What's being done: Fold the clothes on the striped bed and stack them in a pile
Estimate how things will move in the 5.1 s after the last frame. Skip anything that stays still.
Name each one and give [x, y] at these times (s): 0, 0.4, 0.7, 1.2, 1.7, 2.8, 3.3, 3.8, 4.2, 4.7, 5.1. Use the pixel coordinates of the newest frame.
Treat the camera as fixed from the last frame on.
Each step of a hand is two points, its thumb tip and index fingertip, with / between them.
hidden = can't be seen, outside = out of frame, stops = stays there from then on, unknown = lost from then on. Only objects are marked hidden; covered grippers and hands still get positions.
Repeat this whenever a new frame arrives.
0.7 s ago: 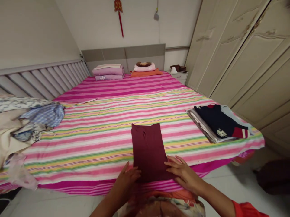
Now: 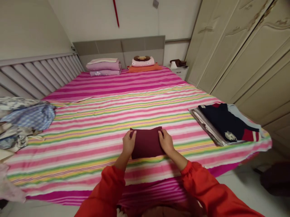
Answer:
maroon garment: [147, 143] [148, 140] [147, 141] [147, 141] [148, 140] [144, 140] [144, 140] [144, 140] [142, 140] [142, 142] [171, 146]
left hand: [135, 131]/[135, 133] [138, 128]/[137, 126] [149, 139]/[149, 132] [142, 134]/[142, 128] [154, 149]/[153, 138] [131, 132]/[131, 132] [140, 134]/[139, 127] [139, 134]/[139, 128] [139, 134]/[139, 128] [133, 132]/[136, 128] [139, 136]/[137, 132]
right hand: [160, 131]/[158, 133] [159, 130]/[159, 129] [148, 136]/[146, 130] [152, 133]/[151, 127] [168, 135]/[164, 131] [170, 135]/[165, 133] [142, 138]/[140, 130] [146, 128]/[145, 124] [147, 135]/[149, 129] [141, 135]/[144, 134] [169, 135]/[168, 135]

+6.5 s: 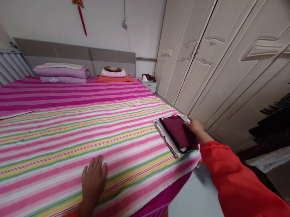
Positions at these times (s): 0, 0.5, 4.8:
maroon garment: [179, 132] [182, 135] [137, 209]
left hand: [104, 165]/[103, 156] [104, 165]/[103, 156] outside
right hand: [181, 120]/[183, 118] [172, 126]/[174, 122] outside

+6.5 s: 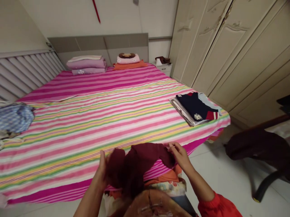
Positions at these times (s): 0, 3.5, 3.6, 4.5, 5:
maroon garment: [138, 163] [89, 126] stops
navy sweater with red trim: [196, 107] [200, 99] [191, 107] [155, 153] [139, 171]
right hand: [170, 143]/[168, 145] [188, 105]/[186, 108] [170, 120]/[167, 121] [145, 161]/[146, 148] [146, 153]/[146, 152]

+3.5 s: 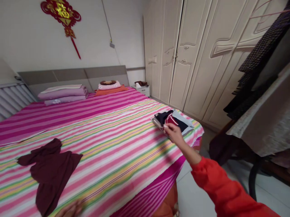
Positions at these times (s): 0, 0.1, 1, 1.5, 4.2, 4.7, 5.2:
navy sweater with red trim: [171, 121] [163, 130] [140, 190] outside [53, 156] stops
light gray garment: [184, 122] [184, 122] [184, 122] [184, 122] [184, 122] [173, 121] [174, 126]
right hand: [164, 126]/[163, 129] [150, 145]/[148, 147] [132, 204]/[132, 183] [128, 195]/[130, 192] [182, 128]/[184, 126] [186, 119]/[186, 120] [157, 143]/[156, 136]

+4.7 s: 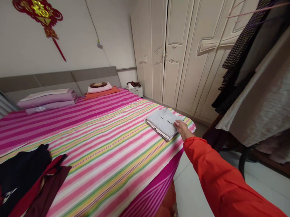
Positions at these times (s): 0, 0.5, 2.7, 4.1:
light gray garment: [164, 121] [163, 127] hidden [3, 206]
white garment: hidden hidden [164, 125] [109, 210]
right hand: [178, 117]/[178, 118] [149, 146]/[148, 138] [151, 181]/[152, 180] [135, 188]/[138, 190]

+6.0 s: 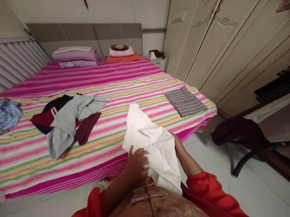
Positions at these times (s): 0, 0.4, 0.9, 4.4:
white garment: [152, 146] [146, 140] [143, 137] hidden
left hand: [148, 168]/[148, 164] [147, 158]/[143, 157] [121, 142]/[119, 146] unknown

